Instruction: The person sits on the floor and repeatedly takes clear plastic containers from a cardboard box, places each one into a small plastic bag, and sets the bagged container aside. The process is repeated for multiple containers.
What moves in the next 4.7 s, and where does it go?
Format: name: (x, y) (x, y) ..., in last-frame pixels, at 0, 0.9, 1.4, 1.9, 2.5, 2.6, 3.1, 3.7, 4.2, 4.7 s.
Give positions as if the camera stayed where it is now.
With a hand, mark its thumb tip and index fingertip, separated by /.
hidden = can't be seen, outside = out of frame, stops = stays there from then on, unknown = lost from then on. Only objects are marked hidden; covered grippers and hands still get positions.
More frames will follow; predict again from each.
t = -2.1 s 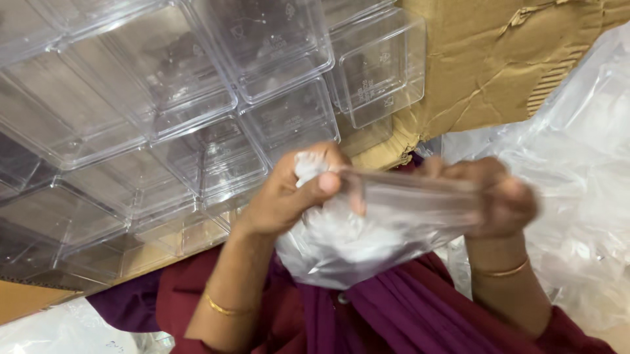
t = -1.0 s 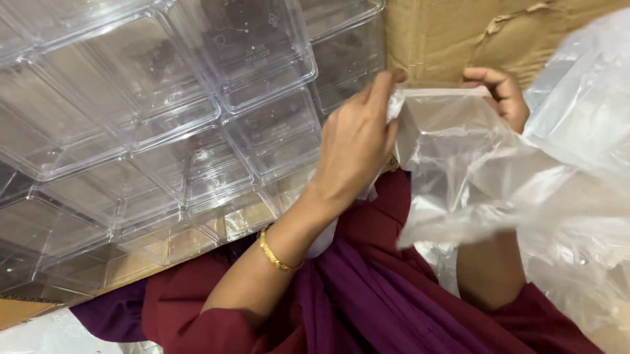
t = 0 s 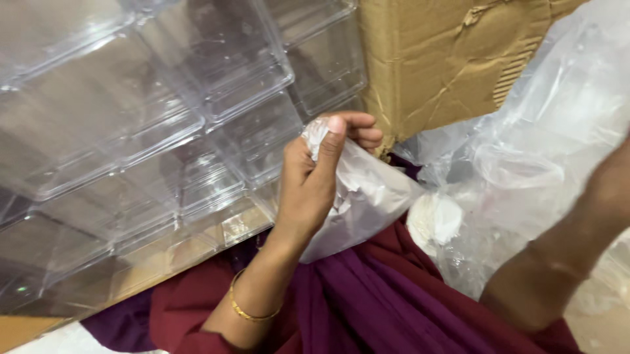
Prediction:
bunch of thin plastic bags: (354, 197) (256, 266) (229, 200) (201, 133) (208, 238) (219, 238) outside (216, 331) (206, 340) (213, 331)
clear plastic container: hidden hidden hidden hidden (240, 156) (235, 164) (308, 195) (296, 251) (287, 261) (295, 268)
small clear plastic bag: hidden (312, 224) (310, 10) (343, 80) (304, 272) (293, 274) (216, 292) (274, 286) (258, 319) (277, 300)
clear container lid: hidden hidden hidden hidden hidden hidden hidden hidden (346, 238) (331, 257)
left hand: (337, 122)/(369, 121) (207, 189)/(233, 197) unknown
right hand: (556, 127)/(586, 103) (366, 138)/(354, 160) outside (326, 29)/outside (321, 156)/(313, 85) (302, 165)/(293, 93) (350, 177)/(337, 111) (326, 222)/(319, 186) (334, 298)/(321, 172) (346, 311)/(311, 202)

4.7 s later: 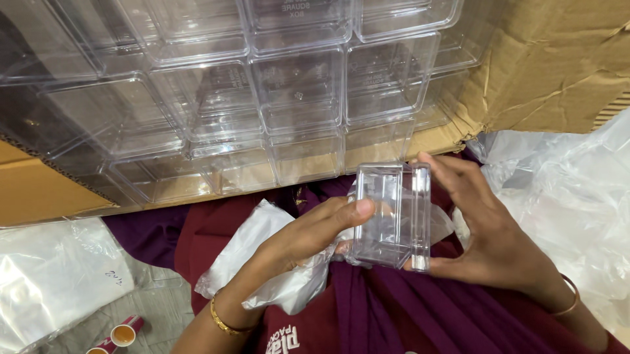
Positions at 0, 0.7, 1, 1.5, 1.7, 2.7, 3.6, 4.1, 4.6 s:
bunch of thin plastic bags: (271, 258) (262, 257) (270, 251) (340, 248) (326, 242) (374, 218) (415, 191) (411, 193) (382, 185)
clear plastic container: (386, 216) (392, 214) (454, 187) (460, 110) (460, 110) (473, 182) (551, 176) (609, 171) (609, 171)
small clear plastic bag: (340, 246) (338, 251) (382, 214) (471, 226) (451, 237) (484, 204) (557, 182) (611, 166) (611, 166)
clear container lid: (420, 216) (416, 215) (479, 173) hidden hidden hidden hidden hidden hidden
left hand: (367, 207)/(391, 217) (376, 207)/(388, 232) (384, 205)/(382, 182) (412, 208)/(413, 195) (382, 190)/(382, 178) (416, 169)/(430, 140) (431, 122)/(440, 120) (435, 159)/(451, 124) (418, 117)/(425, 107)
right hand: (413, 272)/(424, 156) (397, 269)/(411, 161) (431, 224)/(510, 134) (467, 180)/(470, 129) (429, 237)/(428, 237) (486, 152)/(478, 147) outside (435, 176)/(441, 163) (473, 111)/(463, 98)

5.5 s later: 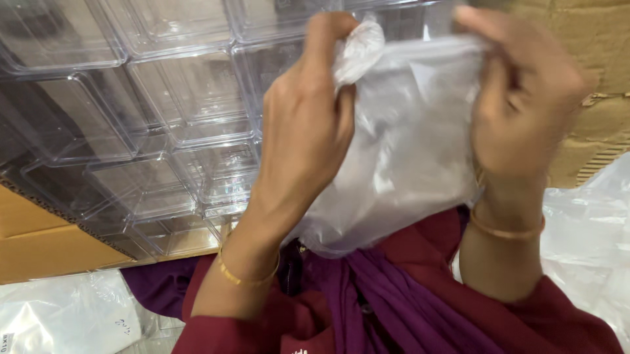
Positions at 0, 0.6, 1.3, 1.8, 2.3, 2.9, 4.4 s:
bunch of thin plastic bags: (340, 197) (343, 220) (380, 250) (369, 252) (324, 267) (345, 250) (363, 248)
clear plastic container: (413, 84) (420, 169) hidden hidden hidden hidden hidden
small clear plastic bag: (408, 143) (407, 228) hidden hidden hidden hidden hidden
clear plastic container: (377, 151) (377, 151) (377, 151) (377, 151) (377, 151) (396, 205) hidden
small clear plastic bag: hidden hidden hidden hidden (407, 248) (399, 225) hidden
left hand: (347, 71)/(354, 23) (357, 140)/(360, 106) (395, 189)/(402, 182) (393, 202)/(390, 203) (355, 210)/(346, 213) (339, 196)/(348, 171) (372, 199)/(375, 194)
right hand: (492, 61)/(467, 38) (445, 130)/(429, 127) (622, 243)/outside (401, 221)/(400, 212) (511, 224)/(485, 225) (455, 179)/(449, 171) (618, 214)/outside

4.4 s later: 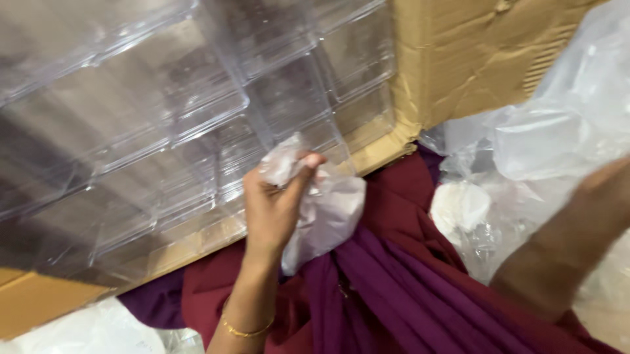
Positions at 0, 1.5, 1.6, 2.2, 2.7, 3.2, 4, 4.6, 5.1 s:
bunch of thin plastic bags: (320, 211) (293, 258) (301, 254) (304, 239) (284, 239) (328, 206) (310, 207) (186, 187) (127, 110)
clear plastic container: (320, 146) (320, 146) (320, 146) (372, 192) (397, 248) hidden hidden hidden hidden
small clear plastic bag: hidden (337, 232) (351, 216) (377, 235) (386, 251) hidden hidden hidden hidden
small clear plastic bag: hidden hidden hidden hidden hidden hidden hidden (271, 122) (180, 17)
left hand: (316, 161)/(320, 156) (282, 200)/(290, 211) (301, 199)/(293, 205) (322, 191)/(325, 168) (341, 180)/(344, 153) (326, 167)/(332, 159) (310, 162)/(307, 156) (174, 112)/(153, 91) outside
right hand: (577, 110)/(608, 90) (389, 190)/(394, 211) (389, 172)/(390, 172) (402, 153)/(392, 150) (404, 177)/(367, 192) (574, 126)/(584, 117) (334, 169)/(332, 161) (273, 23)/(273, 42) outside

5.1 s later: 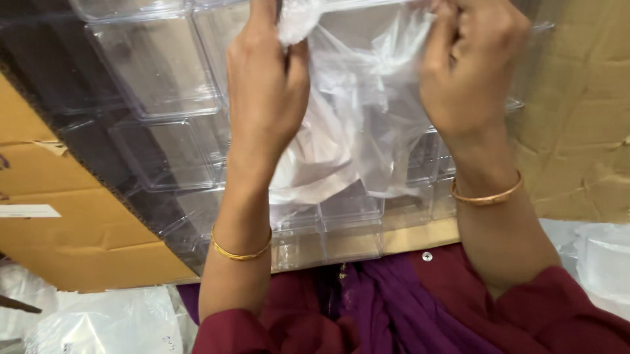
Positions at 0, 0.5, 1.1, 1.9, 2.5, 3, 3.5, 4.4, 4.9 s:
bunch of thin plastic bags: (310, 148) (328, 206) (367, 221) (405, 271) (396, 269) (359, 281) (324, 194) (372, 264) (397, 277)
clear plastic container: (364, 29) (381, 143) (431, 308) hidden hidden hidden hidden hidden hidden
small clear plastic bag: (379, 93) (391, 191) (415, 302) hidden hidden hidden hidden hidden hidden
clear plastic container: hidden hidden hidden hidden hidden hidden (377, 37) outside hidden
small clear plastic bag: hidden hidden hidden hidden hidden (414, 231) (369, 99) outside hidden
left hand: (289, 30)/outside (322, 153)/(335, 124) (367, 185)/(370, 150) (420, 221)/(419, 219) (406, 217)/(404, 214) (346, 204)/(343, 202) (293, 46)/outside (385, 199)/(390, 173) (413, 222)/(407, 214)
right hand: (444, 7)/(445, 24) (451, 113)/(453, 106) (433, 227)/(396, 204) unknown

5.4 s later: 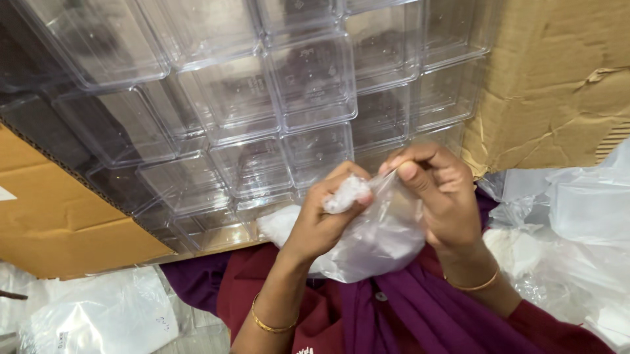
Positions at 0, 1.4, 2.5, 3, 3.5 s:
bunch of thin plastic bags: (354, 241) (268, 178) (235, 207) (316, 221) (328, 224)
clear plastic container: hidden (317, 104) (358, 259) hidden hidden
small clear plastic bag: (394, 216) (320, 131) (346, 239) hidden hidden
left hand: (368, 196)/(368, 195) (255, 91)/(265, 53) (324, 128)/(317, 106) (303, 168)/(310, 147) (313, 158)/(331, 147)
right hand: (407, 169)/(401, 167) (381, 83)/(360, 46) (407, 188)/(364, 175) unknown

